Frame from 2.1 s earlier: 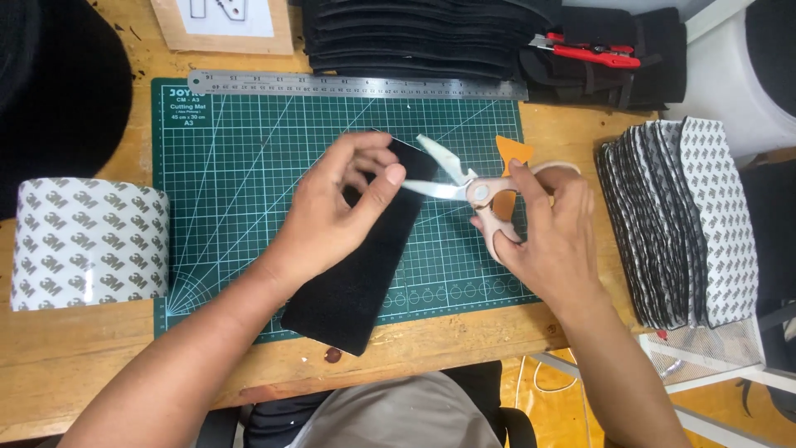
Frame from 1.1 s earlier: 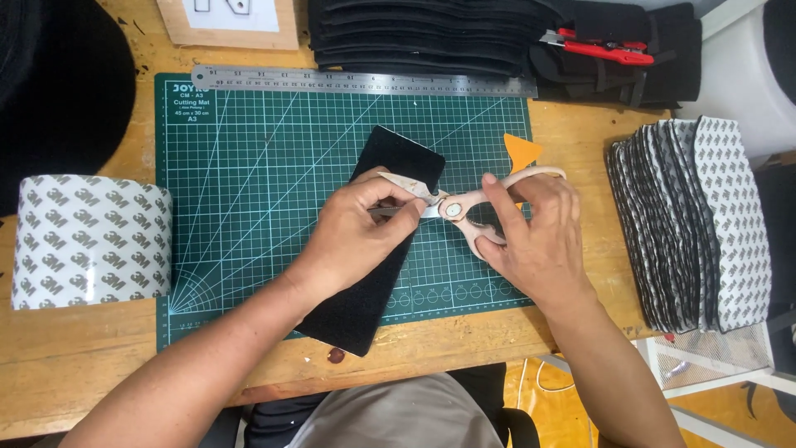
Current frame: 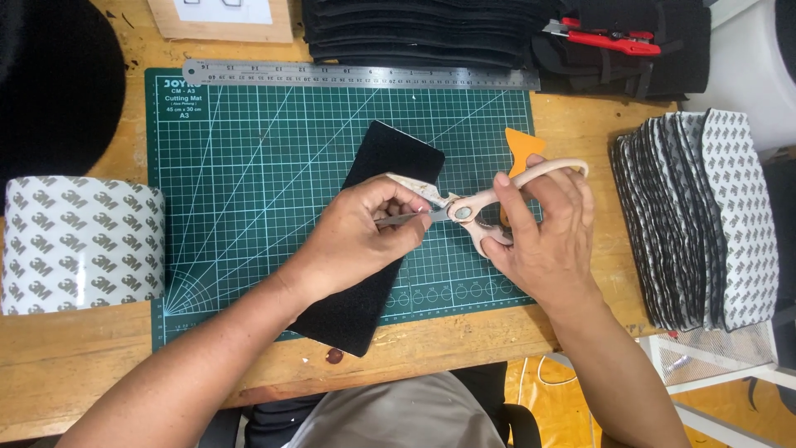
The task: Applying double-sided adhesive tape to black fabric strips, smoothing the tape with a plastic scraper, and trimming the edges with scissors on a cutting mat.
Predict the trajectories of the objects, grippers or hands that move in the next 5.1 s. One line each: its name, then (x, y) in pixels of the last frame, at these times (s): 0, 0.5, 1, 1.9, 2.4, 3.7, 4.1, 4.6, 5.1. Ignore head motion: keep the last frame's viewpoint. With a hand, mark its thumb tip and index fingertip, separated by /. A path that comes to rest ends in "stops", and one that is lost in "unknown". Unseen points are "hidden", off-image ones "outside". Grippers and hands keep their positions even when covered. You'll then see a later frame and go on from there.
beige-handled scissors: (473, 210) (473, 227) (476, 238) (567, 148) (582, 157) (506, 195) stops
black fabric strip with tape backing: (368, 251) (368, 251) (368, 251) (368, 251) (368, 251) (368, 251) (359, 243) (359, 211) (420, 106)
left hand: (424, 225)/(429, 214) (422, 233)/(431, 232) (422, 245)/(432, 252) (454, 348)/(457, 357) (453, 348)/(459, 353) (473, 380)/(449, 364) (466, 366)/(472, 358) (489, 367)/(463, 347) (383, 155)/(380, 158)
right hand: (486, 214)/(498, 175) (477, 223)/(485, 194) (481, 225)/(497, 199) (532, 181)/(582, 126) (554, 184)/(590, 152) (470, 215)/(477, 214) (448, 212)/(402, 185) (458, 176)/(454, 167) (548, 141)/(530, 133)

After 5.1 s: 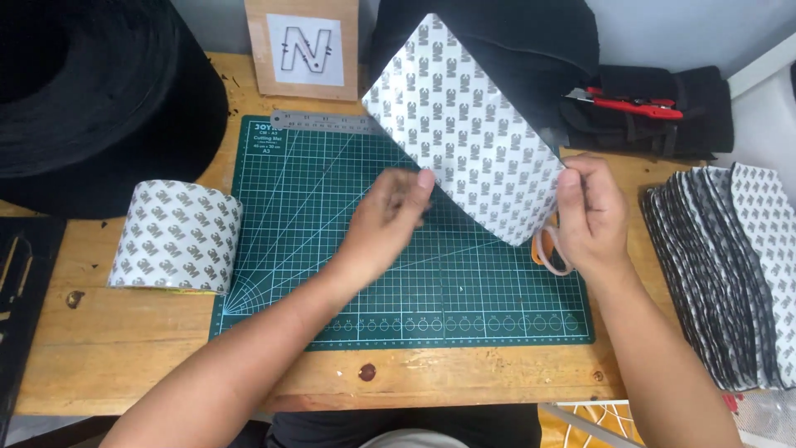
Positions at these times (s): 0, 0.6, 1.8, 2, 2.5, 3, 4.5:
beige-handled scissors: (547, 230) (547, 230) (547, 230) (547, 230) (547, 230) (547, 201) (558, 161)
black fabric strip with tape backing: (463, 131) (443, 155) (436, 169) (435, 144) (427, 205) (426, 209) (412, 253)
orange plastic scraper: (541, 239) (541, 239) (541, 239) (541, 239) (541, 239) (541, 239) (521, 175)
left hand: (428, 175)/(423, 186) (353, 130)/(379, 119) (315, 122)/(372, 116) (365, 134)/(364, 111) (388, 152)/(393, 139) (386, 153)/(394, 141) (420, 212)/(428, 188)
right hand: (574, 176)/(558, 171) (531, 193)/(530, 182) (522, 202)/(518, 194) (515, 208)/(518, 194) (563, 195)/(570, 185) (542, 223)/(554, 196) (545, 190)/(537, 181)

